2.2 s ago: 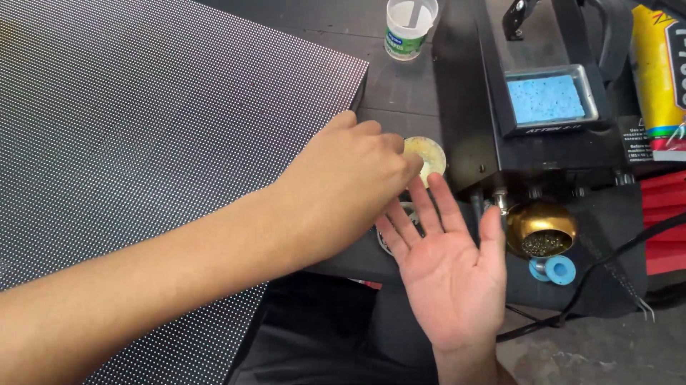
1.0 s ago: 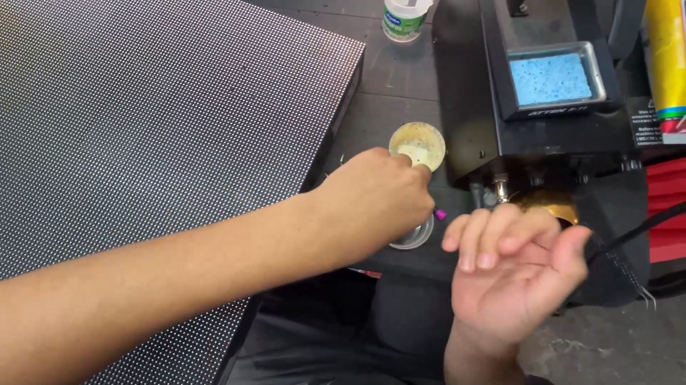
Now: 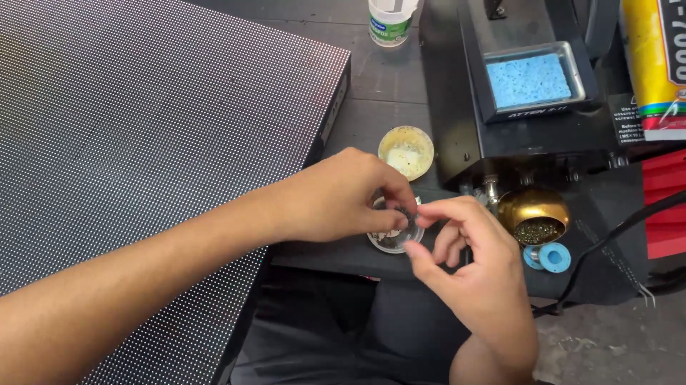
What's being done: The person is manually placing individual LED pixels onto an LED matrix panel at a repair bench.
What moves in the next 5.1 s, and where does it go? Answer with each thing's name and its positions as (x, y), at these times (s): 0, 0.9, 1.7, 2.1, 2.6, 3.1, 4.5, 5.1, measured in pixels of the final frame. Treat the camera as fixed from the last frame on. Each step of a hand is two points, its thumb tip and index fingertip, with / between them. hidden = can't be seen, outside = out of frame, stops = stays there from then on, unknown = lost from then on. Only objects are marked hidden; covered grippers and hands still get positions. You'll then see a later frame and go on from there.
pinch of tiny black LED pixels: (405, 217) (409, 217) (411, 225) (412, 217) (411, 219) (411, 221) (323, 169) (324, 175)
left hand: (402, 224)/(412, 224) (405, 233)/(415, 215) (399, 217)/(399, 224) (400, 211)/(401, 213) (413, 222)/(411, 220) (395, 217)/(415, 210) (260, 81)/(261, 66) (269, 57)/(259, 41)
right hand: (412, 244)/(420, 214) (409, 233)/(423, 214) (410, 239)/(419, 221) (426, 217)/(421, 211) (464, 215)/(446, 171) (498, 190)/(392, 178) (396, 139)/(302, 121) (391, 158)/(310, 138)

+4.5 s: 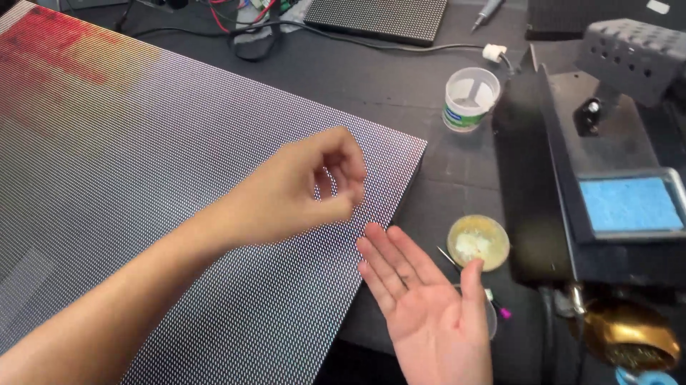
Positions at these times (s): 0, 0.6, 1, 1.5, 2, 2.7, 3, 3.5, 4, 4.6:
pinch of tiny black LED pixels: (405, 279) (399, 272) (401, 270) (407, 266) hidden hidden hidden hidden hidden (396, 303)
left hand: (356, 195)/(360, 184) (355, 153)/(350, 143) (351, 151)/(349, 145) (375, 190)/(385, 177) (448, 287)/(465, 281) (459, 309)/(468, 314) (411, 326)/(399, 335) (410, 321)/(395, 337) (414, 337)/(388, 336) (338, 169)/(340, 173)
right hand: (481, 258)/(389, 231) (468, 263)/(388, 233) (471, 262)/(391, 233) (493, 261)/(398, 225) (444, 297)/(415, 268) (436, 317)/(410, 296) (468, 305)/(412, 302) (483, 296)/(404, 305) (493, 300)/(397, 290) (482, 289)/(389, 263)

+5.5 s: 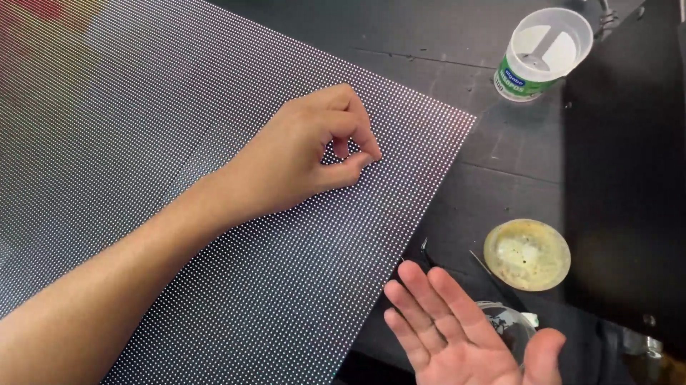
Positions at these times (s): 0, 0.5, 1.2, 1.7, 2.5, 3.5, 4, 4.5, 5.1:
left hand: (371, 162)/(375, 163) (371, 165)/(367, 165) (331, 82)/(341, 83) (327, 120)/(322, 115) (360, 139)/(356, 135) (452, 325)/(435, 321) (469, 343)/(444, 333) (484, 367)/(463, 344) (370, 96)/(379, 84)
right hand: (557, 333)/(433, 275) (554, 336)/(432, 278) (563, 328)/(434, 271) (570, 324)/(435, 268) (574, 332)/(436, 262) (631, 384)/(439, 270) outside/(442, 285) (625, 375)/(447, 286) (620, 362)/(458, 260)

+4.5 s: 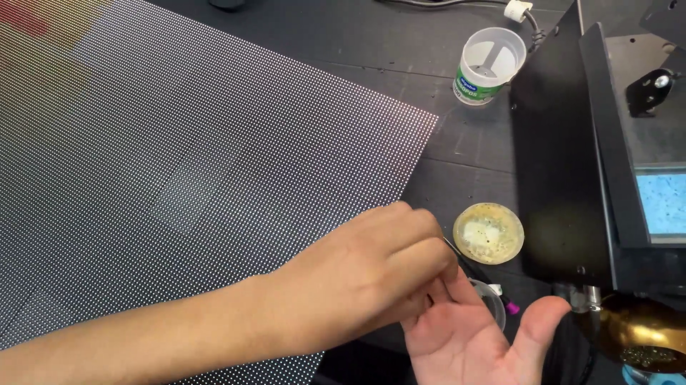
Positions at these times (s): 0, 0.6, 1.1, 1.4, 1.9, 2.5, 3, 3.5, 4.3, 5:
left hand: (450, 293)/(434, 282) (348, 92)/(356, 80) (371, 83)/(389, 62) (377, 84)/(393, 68) (377, 86)/(394, 65) (363, 93)/(394, 70) (406, 109)/(406, 103) (474, 290)/(440, 286) (475, 332)/(441, 321) (486, 326)/(485, 322)
right hand: (562, 302)/(420, 245) (559, 296)/(429, 226) (563, 313)/(432, 232) (565, 312)/(438, 235) (566, 312)/(440, 235) (564, 303)/(445, 222) (566, 287)/(440, 215) (614, 323)/(468, 238) outside/(480, 277) (635, 371)/(503, 287)

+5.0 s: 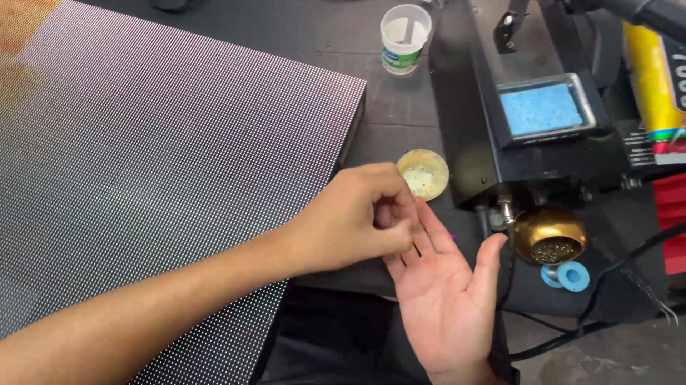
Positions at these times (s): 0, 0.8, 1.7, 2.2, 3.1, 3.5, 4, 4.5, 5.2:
left hand: (402, 231)/(399, 225) (270, 41)/(268, 55) (254, 61)/(250, 64) (256, 68)/(252, 72) (258, 71)/(255, 74) (254, 70)/(258, 64) (346, 150)/(339, 145) (414, 243)/(408, 250) (408, 241)/(401, 240)
right hand: (504, 235)/(409, 195) (454, 232)/(380, 204) unknown

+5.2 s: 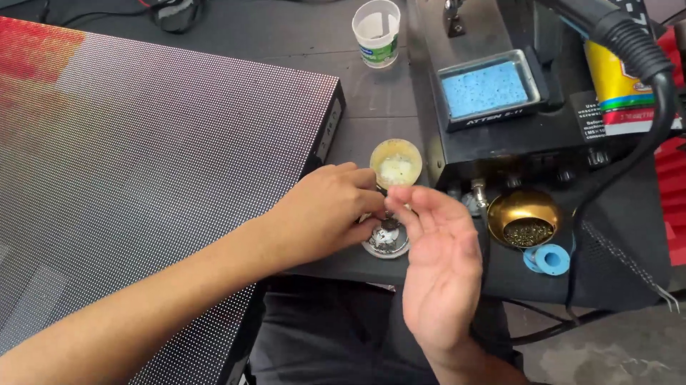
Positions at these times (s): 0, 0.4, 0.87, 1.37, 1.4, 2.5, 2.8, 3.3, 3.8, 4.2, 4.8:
left hand: (376, 221)/(370, 220) (381, 224)/(376, 225) (386, 209)/(374, 218) (375, 192)/(389, 204) (372, 189)/(387, 203) (233, 85)/(225, 75) (228, 79)/(220, 65) (235, 89)/(229, 74) (232, 86)/(235, 87) (233, 90)/(238, 88) (231, 94)/(240, 90)
right hand: (469, 233)/(419, 200) (472, 212)/(402, 168) (465, 193)/(383, 174) (462, 192)/(378, 172) (461, 192)/(377, 172) (388, 202)/(301, 192) (382, 209)/(311, 219) (368, 224)/(324, 248) (373, 225)/(330, 249) (373, 222)/(329, 248) (372, 209)/(308, 211)

